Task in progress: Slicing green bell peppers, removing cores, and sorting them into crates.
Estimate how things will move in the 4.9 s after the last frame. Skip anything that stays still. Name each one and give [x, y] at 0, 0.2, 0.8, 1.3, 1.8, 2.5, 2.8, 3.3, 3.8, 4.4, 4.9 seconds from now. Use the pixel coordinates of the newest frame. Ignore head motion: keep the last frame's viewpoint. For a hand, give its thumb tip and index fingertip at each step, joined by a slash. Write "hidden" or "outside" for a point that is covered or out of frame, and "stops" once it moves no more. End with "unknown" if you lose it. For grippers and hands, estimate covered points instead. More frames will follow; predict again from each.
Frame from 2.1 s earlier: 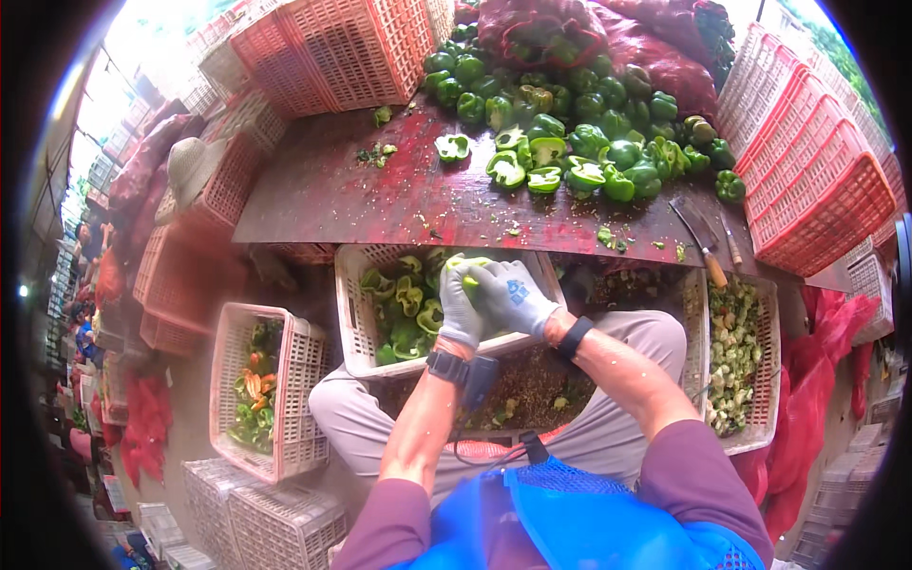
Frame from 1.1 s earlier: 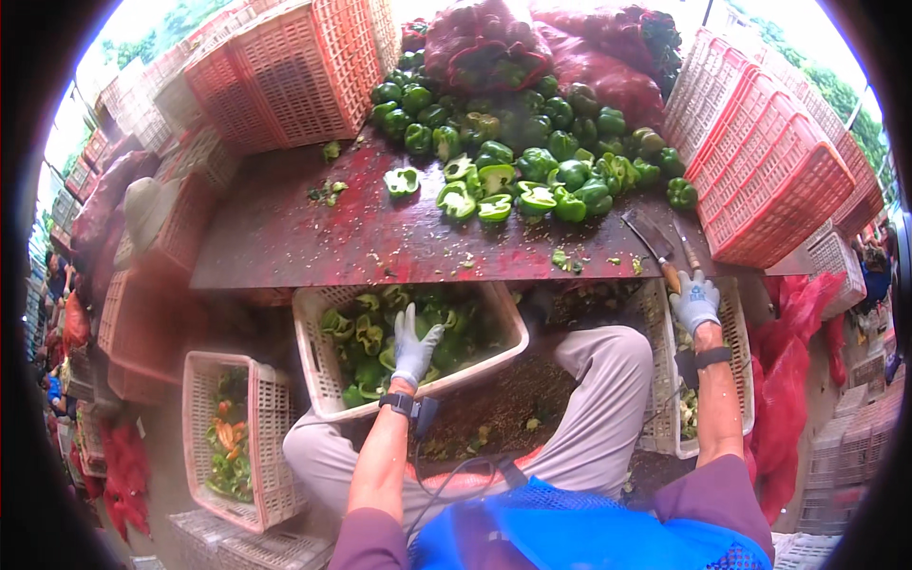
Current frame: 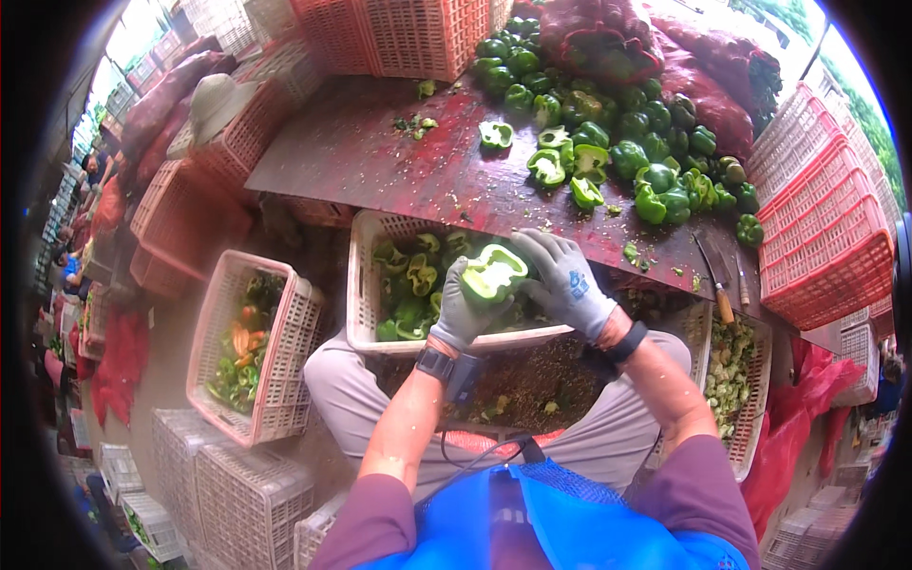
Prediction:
green pepper half: [586, 192] [586, 192] [586, 192] [586, 192] [553, 202] [491, 305] [504, 293] hidden hidden hidden hidden
green pepper half: [650, 207] [650, 207] [650, 207] [650, 207] [650, 207] [650, 207] [650, 207] [650, 207] [645, 203] [531, 275] [497, 274]
left hand: [461, 260]/[495, 257] [469, 266]/[506, 264] [465, 267]/[489, 265] [483, 286]/[477, 281] [478, 293]/[502, 301] [482, 279]/[495, 280] [488, 274]/[496, 274] [508, 258]/[506, 267] [515, 287]/[521, 290] [515, 256]/[536, 259] [497, 269]/[502, 260]
right hand: [520, 288]/[513, 249] [517, 307]/[500, 278] [501, 274]/[500, 272] [684, 279]/[691, 264] [570, 222]/[567, 215] [502, 327]/[498, 317] [508, 302]/[509, 298] [689, 316]/[693, 311] [656, 207]/[662, 199] [532, 300]/[533, 280] [507, 303]/[508, 291]

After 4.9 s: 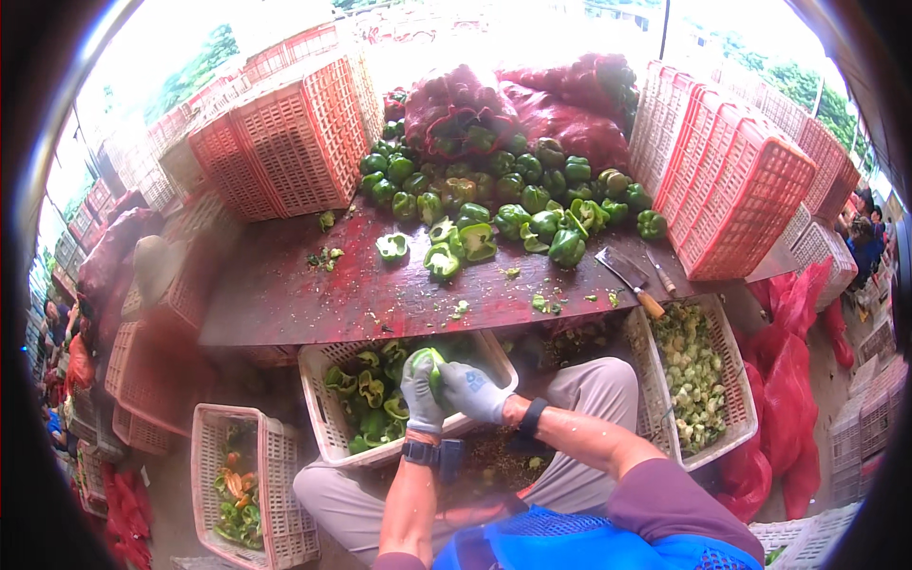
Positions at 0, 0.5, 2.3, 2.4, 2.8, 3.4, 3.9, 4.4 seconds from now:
green pepper half: [426, 368] [414, 382] hidden hidden hidden hidden hidden hidden
large cut green pepper: [567, 247] [567, 247] [467, 362] [464, 362] [415, 362] [421, 373] [404, 375] [405, 373]
left hand: [423, 364]/[426, 354] [416, 376]/[398, 367] [447, 363]/[428, 331] [444, 361]/[427, 328] [379, 357]/[404, 325] [395, 364]/[426, 356] [401, 363]/[399, 363] [372, 357]/[376, 358]
right hand: [441, 389]/[439, 379] [586, 327]/[586, 304] [471, 339]/[463, 332] [472, 338]/[463, 332] [517, 266]/[516, 261] [439, 385]/[431, 359] [427, 365]/[425, 371] [430, 353]/[424, 361]

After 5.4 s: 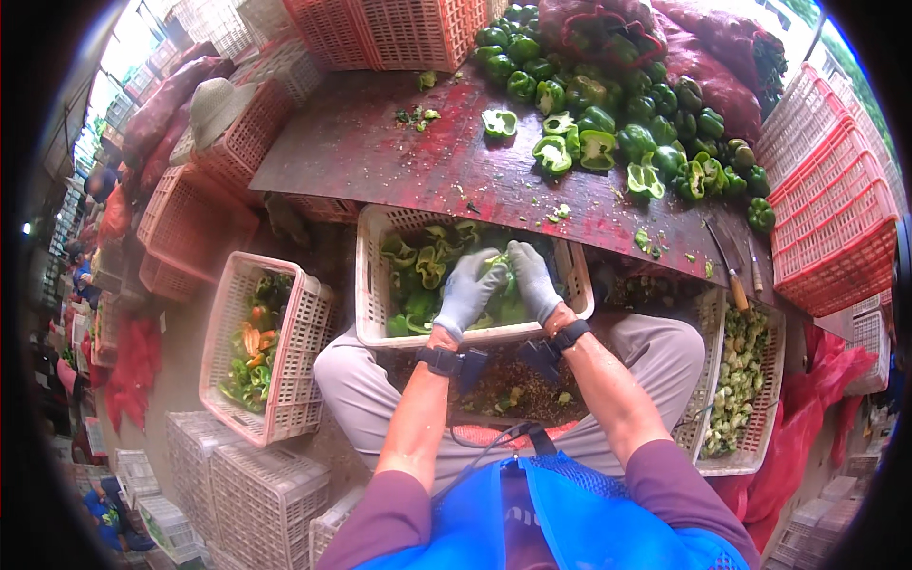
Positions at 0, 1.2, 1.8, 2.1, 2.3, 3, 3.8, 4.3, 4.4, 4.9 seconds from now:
green pepper piece: [644, 181] [636, 180] [464, 297] hidden hidden hidden hidden hidden hidden hidden
green pepper half: [551, 155] [551, 155] [551, 155] [562, 140] [538, 147] [516, 258] [455, 253] hidden hidden hidden
small green pepper piece: [654, 171] [654, 171] [654, 171] [654, 171] [654, 171] [654, 171] [654, 171] [652, 171] [651, 167] [498, 264]
left hand: [496, 266]/[481, 247] [599, 280]/[601, 275] [688, 283]/[691, 233] [553, 254]/[561, 241] [494, 264]/[500, 252] [486, 228]/[505, 217] [456, 250]/[446, 237] [499, 318]/[486, 303] [499, 316]/[487, 303] [488, 301]/[469, 278]
right hand: [514, 241]/[506, 252] [637, 199]/[636, 196] [534, 220]/[536, 201] [536, 166]/[533, 159] [513, 171]/[513, 170] [515, 262]/[504, 246] [673, 270]/[673, 253] [642, 189]/[660, 174] [632, 184]/[653, 171] [584, 211]/[599, 185]

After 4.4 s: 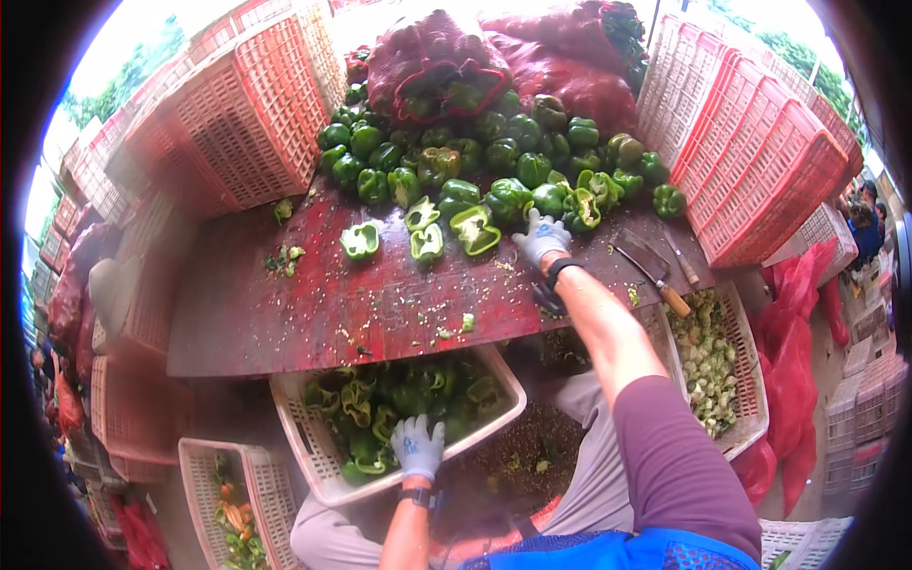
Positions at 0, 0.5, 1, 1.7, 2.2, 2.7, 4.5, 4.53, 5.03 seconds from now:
small green pepper piece: [529, 215] [413, 384] hidden hidden hidden hidden hidden hidden hidden
green pepper half: [583, 209] [583, 209] [573, 205] [399, 445] [396, 456] [393, 453] hidden hidden hidden
green pepper half: [475, 229] [475, 229] [475, 229] [475, 229] [475, 229] [475, 229] [410, 329] [398, 355] [387, 444]
left hand: [438, 429]/[422, 421] [419, 424]/[392, 409] [427, 426]/[410, 416] [395, 416]/[414, 392] [380, 430]/[399, 412] [393, 431]/[401, 420] [386, 405]/[387, 387] [381, 402]/[386, 383] [367, 415]/[372, 400]
right hand: [516, 241]/[535, 215] [472, 306]/[479, 267] [568, 212]/[579, 200] [414, 421]/[400, 404] [405, 413]/[391, 395] [412, 438]/[394, 427] [433, 333]/[425, 309] [427, 356]/[417, 332] [407, 450]/[392, 433]

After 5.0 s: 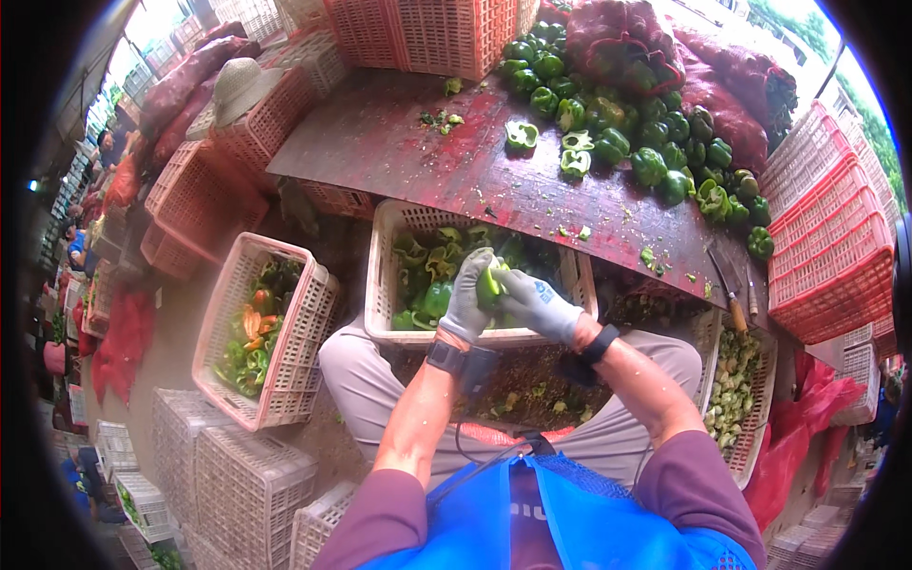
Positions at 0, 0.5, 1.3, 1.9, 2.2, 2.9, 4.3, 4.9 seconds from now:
green pepper half: [574, 162] [574, 162] [562, 155] [514, 210] [470, 281] [456, 263] hidden hidden
green pepper half: [522, 137] [522, 137] [522, 137] [522, 137] [522, 137] [522, 137] [477, 178] [441, 252]
left hand: [476, 259]/[483, 252] [462, 259]/[471, 250] [459, 313]/[440, 301] [483, 233]/[491, 241] [476, 246]/[488, 257] [476, 257]/[462, 253] [453, 250]/[460, 246] [468, 247]/[464, 237]
right hand: [499, 299]/[494, 280] [520, 278]/[513, 260] [581, 178]/[577, 166] [524, 219]/[523, 215] [495, 282]/[482, 268] [560, 249]/[557, 243] [489, 199]/[490, 192] [469, 291]/[473, 283]

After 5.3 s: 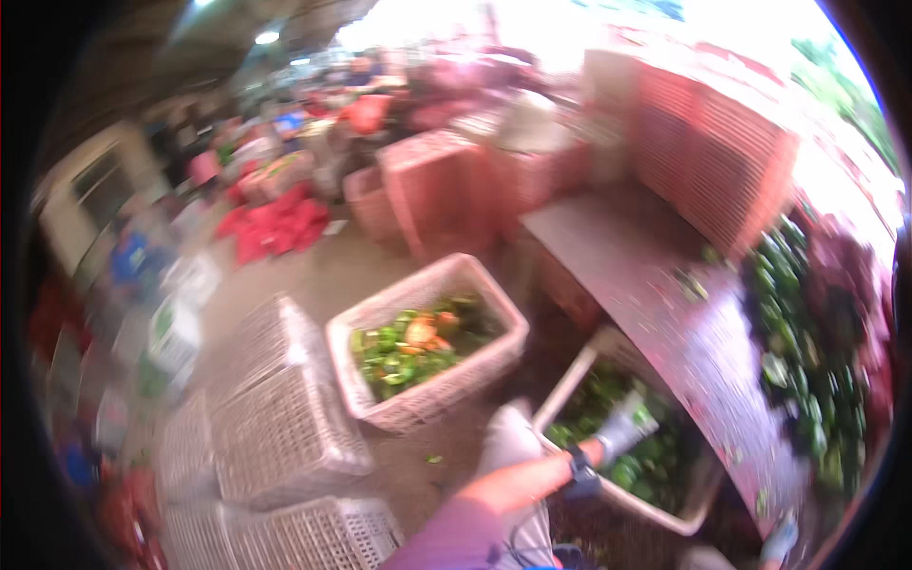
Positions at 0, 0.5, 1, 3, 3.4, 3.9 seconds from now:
green pepper half: [774, 370] [774, 370] [763, 363] [642, 472] hidden hidden
left hand: [647, 424]/[636, 399] [633, 440]/[628, 427] [631, 443]/[630, 441] [636, 452]/[639, 442] [615, 483]/[620, 454] [603, 489]/[616, 468]
right hand: [703, 465]/[703, 465] [765, 441]/[767, 430] [757, 374]/[759, 374] [694, 499]/[693, 492] [782, 517]/[796, 503] [785, 417]/[796, 411]

